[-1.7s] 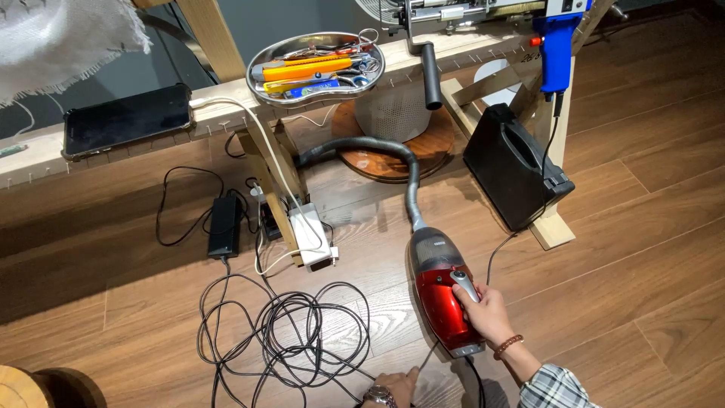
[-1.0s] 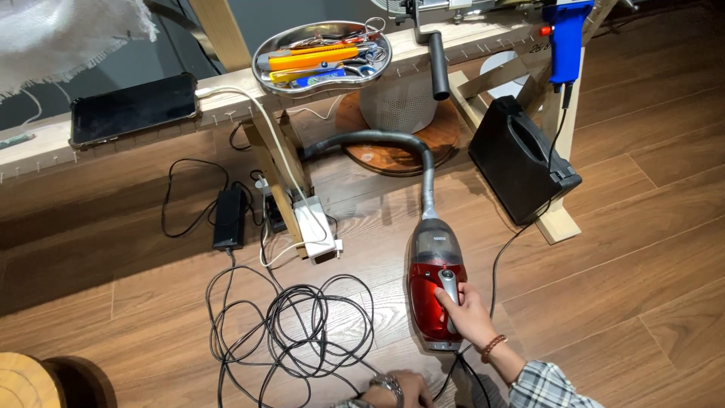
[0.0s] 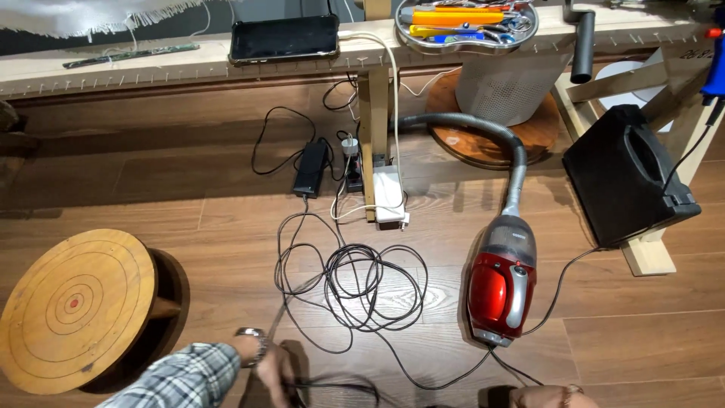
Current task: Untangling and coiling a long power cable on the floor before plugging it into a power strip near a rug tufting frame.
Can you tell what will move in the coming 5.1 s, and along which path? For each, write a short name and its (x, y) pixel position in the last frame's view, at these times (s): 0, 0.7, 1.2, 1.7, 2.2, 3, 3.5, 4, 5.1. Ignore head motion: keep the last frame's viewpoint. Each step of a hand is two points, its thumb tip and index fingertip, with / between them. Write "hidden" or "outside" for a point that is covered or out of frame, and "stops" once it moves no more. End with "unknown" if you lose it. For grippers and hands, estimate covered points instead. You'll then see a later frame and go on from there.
long coiled black power cable: (374, 287) (361, 284) (289, 300) (298, 312) (346, 297) (324, 277) (338, 268) (352, 296) (340, 364)
thin black power adapter cord: (294, 270) (294, 270) (296, 267) (287, 264) (267, 297) (282, 284) (282, 283) (273, 294) (231, 252)
black vacuum power cord: (340, 380) (319, 341) (285, 352) stops
left hand: (286, 402)/(289, 393) (297, 368)/(289, 358) (315, 233)/(319, 243) (257, 242)/(268, 245) (160, 326)/(152, 307) (273, 299)/(266, 284) (267, 320)/(279, 307) (254, 312)/(263, 315) (227, 228)/(227, 225)
right hand: outside (375, 297)/(370, 291) (318, 233)/(316, 230) (354, 217)/(352, 229) (431, 216)/(441, 219) (373, 231)/(362, 223) (348, 272)/(346, 260) (350, 303)/(341, 300) (341, 359)/(348, 366)

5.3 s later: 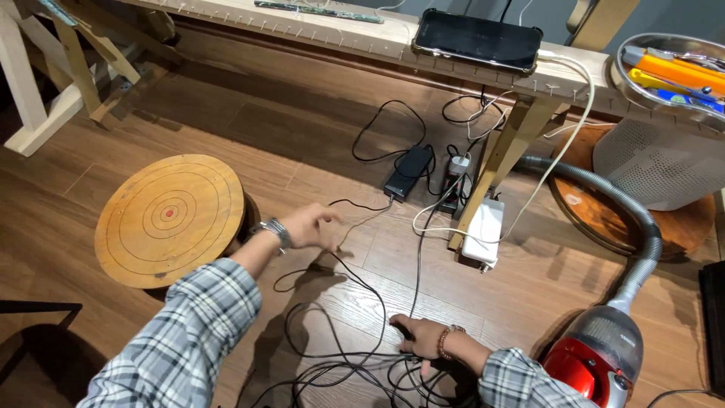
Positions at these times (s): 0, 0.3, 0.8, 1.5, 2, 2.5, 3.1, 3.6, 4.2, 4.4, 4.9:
long coiled black power cable: (419, 383) (410, 378) (450, 354) (450, 354) (450, 354) (450, 354) (459, 351) (457, 330) (441, 309) (434, 301) (423, 318)
thin black power adapter cord: (323, 244) (325, 232) (330, 223) (344, 230) (324, 211) (362, 241) (304, 210) (310, 233) stops
left hand: (336, 251)/(344, 223) (317, 238)/(323, 240) (331, 233)/(328, 218) (351, 252)/(351, 254) (341, 227)/(336, 203) (370, 226)/(376, 207) (285, 213)/(288, 187) (395, 255)/(399, 230) (417, 274)/(422, 278) (402, 293)/(409, 289) (412, 307)/(388, 278)
right hand: (396, 348)/(388, 328) (407, 336)/(381, 333) (412, 238)/(409, 237) (426, 186)/(424, 189) (409, 184)/(394, 179) (347, 229)/(336, 211) (483, 340)/(484, 321) (491, 303)/(489, 310) (461, 308)/(488, 297) (448, 314)/(468, 306) (452, 321)/(450, 315)

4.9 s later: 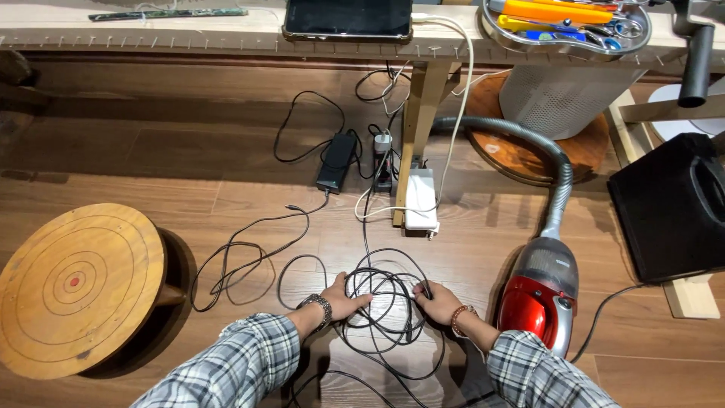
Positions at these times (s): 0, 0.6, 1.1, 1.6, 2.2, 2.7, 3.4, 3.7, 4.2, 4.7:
long coiled black power cable: (387, 304) (381, 326) (358, 294) (335, 293) (251, 239) (269, 259) (386, 308) (386, 271) (590, 336) outside
black vacuum power cord: (368, 266) (401, 281) (424, 264) (445, 247) (433, 240) (427, 240) (362, 231) (379, 198) (362, 253) (393, 256)
left hand: (373, 299)/(344, 276) (352, 327)/(349, 300) (324, 278)/(333, 277) (318, 280)/(323, 269) (196, 228)/(190, 244) (230, 228)/(222, 238) (373, 250)/(353, 285) (360, 222)/(375, 243) (323, 263)/(319, 260) (366, 274)/(374, 248)
right hand: (416, 297)/(413, 292) (418, 310)/(402, 292) (432, 267)/(423, 259) (443, 246)/(438, 239) (485, 238)/(481, 236) (490, 235)/(476, 235) (404, 224)/(395, 184) (386, 278)/(393, 277) (589, 273)/(598, 295) outside

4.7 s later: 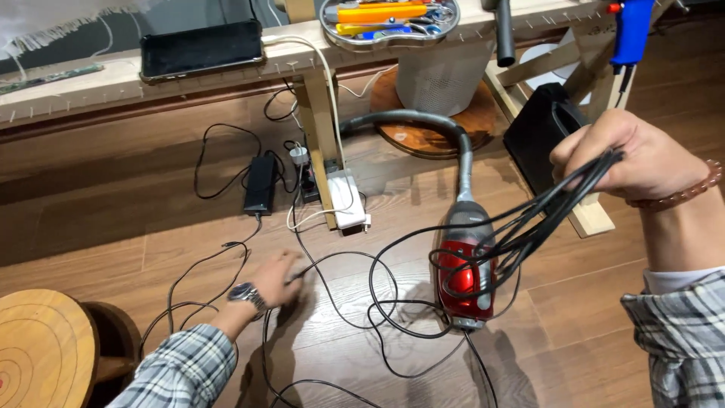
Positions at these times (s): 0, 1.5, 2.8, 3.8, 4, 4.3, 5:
long coiled black power cable: (532, 221) (400, 352) (532, 389) (647, 227) (632, 218) (602, 204) (583, 140)
black vacuum power cord: (323, 261) (363, 268) (363, 268) (363, 268) (355, 260) (372, 268) (366, 273)
left hand: (303, 285)/(306, 258) (372, 326)/(367, 326) (458, 376)/(416, 378) unknown
right hand: (591, 182)/(567, 197) (454, 347)/(452, 336) (528, 356)/(527, 358) (697, 164)/(697, 203) (688, 161)/(681, 200) (615, 160)/(627, 181) (588, 113)/(579, 116)

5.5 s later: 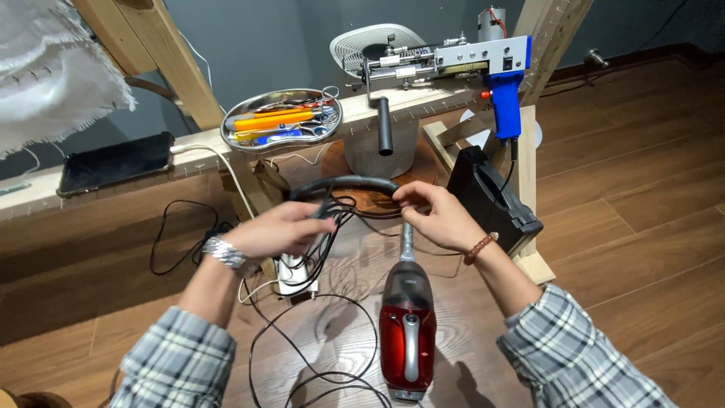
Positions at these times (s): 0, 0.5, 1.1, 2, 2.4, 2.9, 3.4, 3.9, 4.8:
long coiled black power cable: (323, 232) (280, 231) (276, 215) (316, 236) (330, 240) (337, 236) (346, 248) (308, 232) (321, 171)
left hand: (329, 221)/(326, 236) (257, 181)/(258, 213) (266, 184)/(257, 205) (300, 182)/(287, 212) (308, 210)/(327, 235) (313, 209)/(321, 227) (308, 200)/(341, 241) (288, 180)/(272, 204) (262, 140)/(262, 166)
right hand: (399, 216)/(391, 196) (333, 220)/(325, 210) (486, 290)/(500, 310) (367, 236)/(382, 176) (368, 211)/(365, 191) (382, 208)/(388, 209) (370, 202)/(375, 213) (374, 239)/(382, 249) (359, 222)/(347, 220)

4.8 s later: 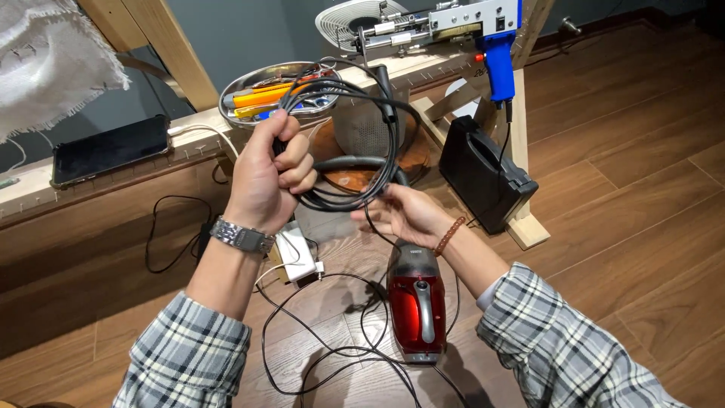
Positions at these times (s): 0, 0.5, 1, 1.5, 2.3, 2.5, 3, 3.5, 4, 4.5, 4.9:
long coiled black power cable: (338, 142) (334, 149) (344, 211) (369, 203) (285, 141) (311, 162) (369, 248) (349, 201) (395, 196) (457, 214) (469, 227)
left hand: (284, 109)/(286, 136) (312, 131)/(316, 143) (357, 177)/(354, 196) (343, 169)/(328, 197) (229, 101)/(226, 122) (295, 140)/(299, 148) (373, 195)/(352, 219) (301, 134)/(295, 165) (403, 175)/(407, 182) (461, 200)/(462, 213) (463, 194)/(463, 213)
right hand: (374, 193)/(361, 193) (359, 253)/(359, 255) (359, 207)/(366, 183) (390, 177)/(398, 184) (402, 280)/(408, 278) (388, 267)/(386, 256) (388, 213)/(386, 183) (421, 230)/(426, 225) (440, 253)/(442, 251) (460, 233)/(471, 227) (466, 225)/(478, 181)

